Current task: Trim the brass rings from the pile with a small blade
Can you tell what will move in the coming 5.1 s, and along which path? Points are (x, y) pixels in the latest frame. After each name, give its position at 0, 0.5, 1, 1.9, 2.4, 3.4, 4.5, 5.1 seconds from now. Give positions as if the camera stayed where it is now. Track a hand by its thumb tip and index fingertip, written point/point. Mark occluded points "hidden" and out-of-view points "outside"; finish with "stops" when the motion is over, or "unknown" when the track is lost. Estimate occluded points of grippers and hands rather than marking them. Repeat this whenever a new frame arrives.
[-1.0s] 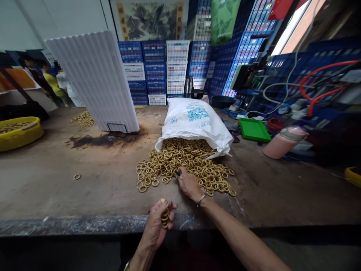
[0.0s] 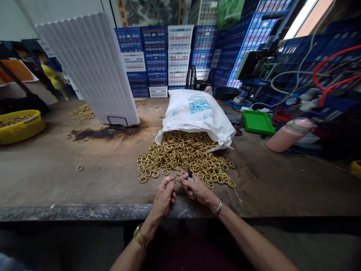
small trimming blade: (190, 175) (188, 179) (186, 178) (179, 191) (182, 177) (185, 180) (184, 184) (179, 191)
bunch of brass rings: (171, 196) (169, 199) (174, 200) (172, 202) (170, 202) stops
brass ring: (178, 179) (177, 185) (177, 184) (175, 191) hidden hidden hidden hidden
brass ring: hidden hidden (177, 177) (177, 177) (177, 177) (175, 186) (175, 188) (173, 191)
left hand: (175, 181)/(175, 180) (176, 184)/(175, 187) (177, 186)/(174, 184) (176, 186)/(175, 189) (173, 188)/(174, 193) (174, 187)/(175, 186) (173, 188)/(173, 192) (172, 189)/(172, 195)
right hand: (182, 180)/(183, 181) (179, 184)/(177, 178) (178, 182)/(179, 185) (181, 194)/(177, 194) (181, 180)/(180, 176) (177, 186)/(180, 187) (179, 185)/(179, 188) (179, 195)/(177, 199)

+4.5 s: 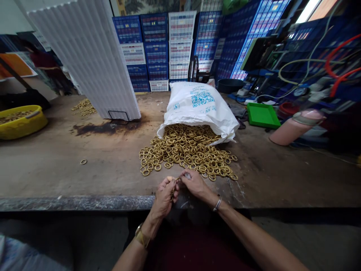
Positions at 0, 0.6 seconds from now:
small trimming blade: (187, 176) (182, 184)
right hand: (181, 178)/(181, 180) (182, 187)/(180, 191)

